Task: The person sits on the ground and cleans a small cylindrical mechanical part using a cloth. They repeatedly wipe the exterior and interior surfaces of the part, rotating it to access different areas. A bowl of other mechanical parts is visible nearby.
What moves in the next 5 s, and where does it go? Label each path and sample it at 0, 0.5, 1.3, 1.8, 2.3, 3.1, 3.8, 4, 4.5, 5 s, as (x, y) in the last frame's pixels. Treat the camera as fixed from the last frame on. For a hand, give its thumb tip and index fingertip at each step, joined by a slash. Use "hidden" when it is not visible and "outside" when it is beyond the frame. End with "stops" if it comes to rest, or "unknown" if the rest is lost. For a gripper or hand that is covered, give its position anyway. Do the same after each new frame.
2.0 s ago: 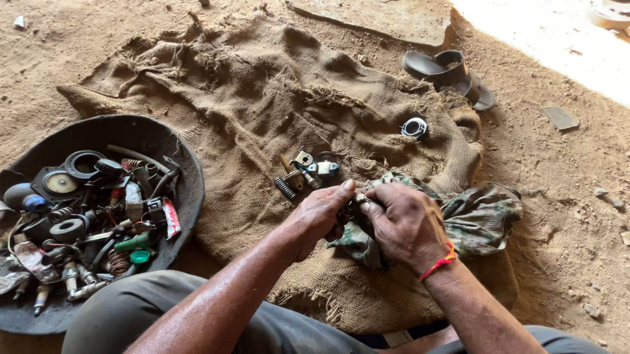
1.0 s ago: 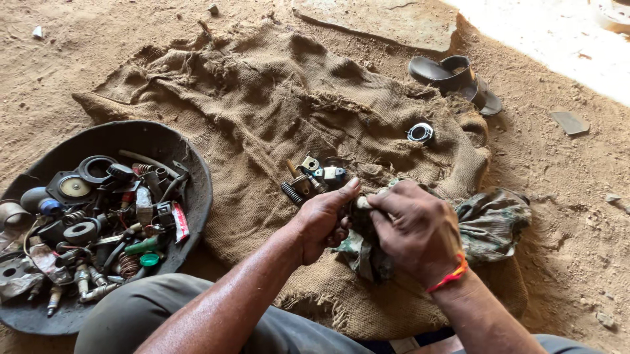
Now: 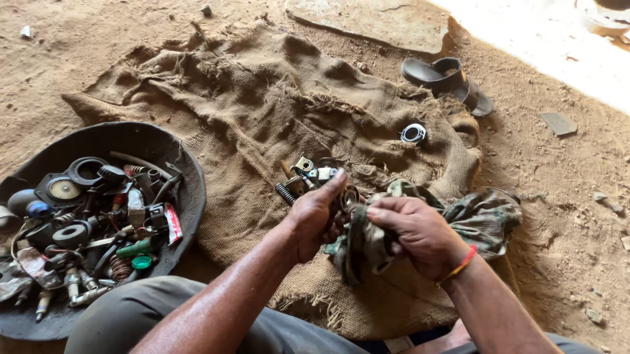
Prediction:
small metal ball bearing: (349, 199) (353, 199) (353, 209) (345, 204) (336, 199) (360, 202) (353, 196) (351, 194) (346, 189) (352, 190)
camouflage cloth rag: (364, 241) (357, 242) (356, 248) (361, 239) (359, 239) (355, 245) (359, 236) (365, 234) (363, 235) (351, 234)
left hand: (340, 173)/(355, 196) (346, 174)/(346, 207) (354, 186)/(359, 206) (343, 177)/(347, 201) (331, 176)/(342, 195) (354, 193)/(366, 197) (360, 195)/(370, 195) (360, 200)/(369, 192) (329, 166)/(352, 176) (345, 176)/(359, 181)
right hand: (371, 210)/(366, 219) (373, 213)/(367, 203) (360, 222)/(357, 207) (367, 216)/(362, 226) (369, 215)/(370, 210) (373, 208)/(374, 202) (377, 212)/(374, 201) (374, 211)/(366, 213) (379, 213)/(371, 204) (372, 212)/(368, 198)

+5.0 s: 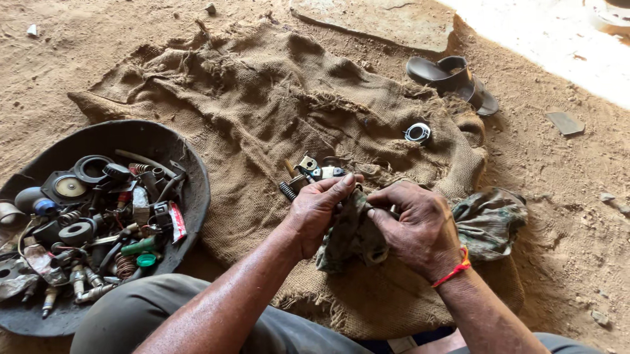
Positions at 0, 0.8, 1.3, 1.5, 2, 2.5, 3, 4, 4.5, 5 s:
small metal ball bearing: (355, 190) (365, 201) (350, 195) (356, 198) (354, 196) hidden hidden hidden (353, 209) (356, 208)
camouflage cloth rag: (354, 234) (359, 238) (366, 234) (363, 240) (355, 248) (361, 226) (362, 248) (372, 228) (375, 225) (368, 228)
left hand: (348, 176)/(362, 180) (361, 188)/(369, 188) (337, 178)/(355, 183) (347, 181)/(357, 189) (347, 179)/(356, 179) (349, 184)/(351, 192) (365, 194)/(366, 202) (369, 226)/(375, 195) (360, 221)/(367, 182) (362, 223)/(368, 190)
right hand: (375, 212)/(372, 198) (368, 215)/(360, 223) (385, 201)/(380, 188) (377, 203)/(372, 190) (356, 229)/(350, 221) (384, 214)/(376, 205) (375, 219)/(377, 201) (372, 212)/(371, 211) (375, 208)/(374, 209) (374, 213)/(372, 207)

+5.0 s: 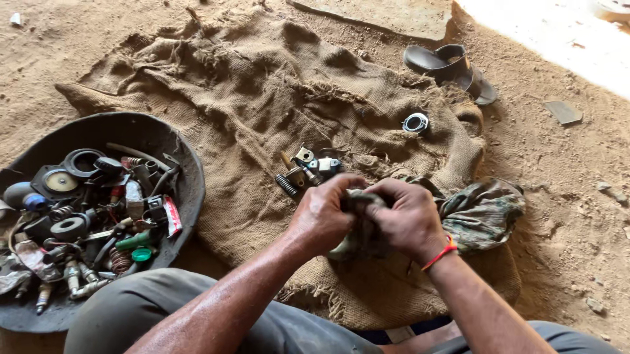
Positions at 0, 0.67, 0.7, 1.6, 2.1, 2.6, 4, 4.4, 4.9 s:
small metal ball bearing: (350, 199) (354, 198) (353, 196) (348, 192) (345, 191) (355, 195) (365, 199) (357, 208) (361, 203)
camouflage cloth rag: (362, 218) (367, 226) (368, 226) (368, 217) (385, 209) (370, 238) stops
left hand: (357, 213)/(361, 180) (358, 205)/(356, 162) (359, 204)/(353, 162) (356, 216)/(358, 210) (345, 185)/(350, 186) (345, 180)/(356, 186) (357, 190)/(362, 191) (358, 187)/(359, 199) (355, 187)/(355, 192)
right hand: (368, 203)/(366, 198) (369, 192)/(368, 197) (370, 190)/(368, 197) (366, 200)/(366, 195) (404, 179)/(399, 166) (371, 192)/(361, 179) (370, 190)/(373, 188) (368, 194)/(369, 191) (366, 193)/(364, 188)

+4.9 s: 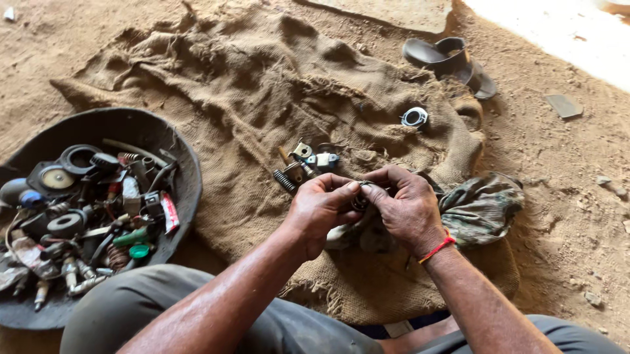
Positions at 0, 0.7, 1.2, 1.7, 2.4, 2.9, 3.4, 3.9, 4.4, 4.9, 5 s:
small metal ball bearing: (361, 198) (364, 183) (362, 196) (368, 194) (358, 191) (356, 189) (368, 183) (351, 184) (341, 183) (357, 198) (361, 201)
camouflage cloth rag: (368, 234) (368, 234) (368, 234) (368, 234) (368, 234) (368, 234) (368, 234) (368, 234) (385, 206) (354, 204) (359, 204)
left hand: (354, 182)/(354, 187) (360, 180)/(358, 178) (354, 180)/(352, 185) (359, 179)/(366, 183) (345, 169)/(350, 182) (354, 180)/(357, 170) (359, 182)/(365, 175) (341, 168)/(347, 169) (341, 178)/(344, 174) (353, 187)/(359, 199) (355, 193)/(363, 203)
right hand: (366, 188)/(364, 183) (376, 179)/(371, 176) (368, 186)/(365, 179) (375, 180)/(379, 176) (376, 188)/(365, 175) (359, 199)/(353, 195) (376, 185)/(373, 181) (355, 204)/(350, 196) (401, 175)/(401, 162) (356, 190)/(356, 174) (365, 186)/(361, 177)

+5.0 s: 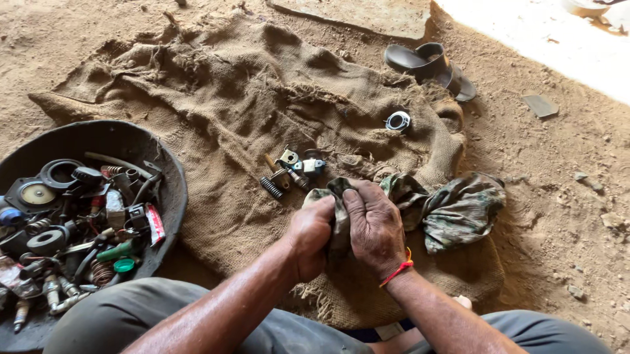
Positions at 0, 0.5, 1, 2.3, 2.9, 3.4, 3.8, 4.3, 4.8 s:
small metal ball bearing: (346, 207) (363, 222) (333, 200) hidden hidden hidden (311, 157) hidden hidden
camouflage cloth rag: (338, 211) (373, 200) (365, 194) (350, 205) (333, 201) (322, 199) (363, 174) (332, 156) (340, 154)
left hand: (339, 200)/(348, 209) (360, 212)/(372, 220) (333, 190)/(342, 180) (334, 185)/(347, 171) (338, 187)/(345, 174) (323, 186)/(312, 141) (313, 153)/(299, 108) (319, 178)/(316, 117) (326, 173)/(324, 125)
right hand: (347, 192)/(344, 183) (381, 186)/(377, 189) (386, 171)/(382, 162) (350, 195)/(341, 186) (332, 208)/(330, 186) (318, 210)/(318, 171) (360, 168)/(354, 160) (323, 171)/(316, 166) (343, 194)/(330, 171)

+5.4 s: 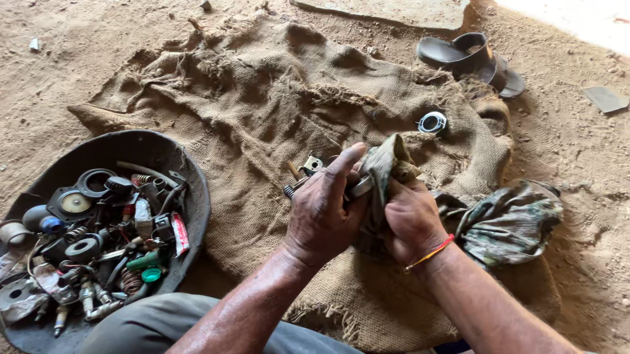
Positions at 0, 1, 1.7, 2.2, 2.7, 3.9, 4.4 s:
small metal ball bearing: (360, 187) hidden hidden hidden (358, 184) (318, 176) (330, 189)
camouflage cloth rag: (386, 177) (367, 173) (377, 176) (369, 163) (387, 181) (425, 171) (368, 198)
left hand: (358, 191)/(356, 143) (363, 193)/(344, 143) (351, 196)/(347, 145) (359, 194)/(347, 146) (363, 190)/(346, 143) (322, 179)/(308, 148) (328, 184)/(333, 180)
right hand: (380, 172)/(368, 169) (365, 192)/(358, 180) (368, 185)/(360, 172) (362, 183)/(348, 174) (378, 172)/(360, 171) (448, 137)/(439, 128) (380, 218)/(360, 179)

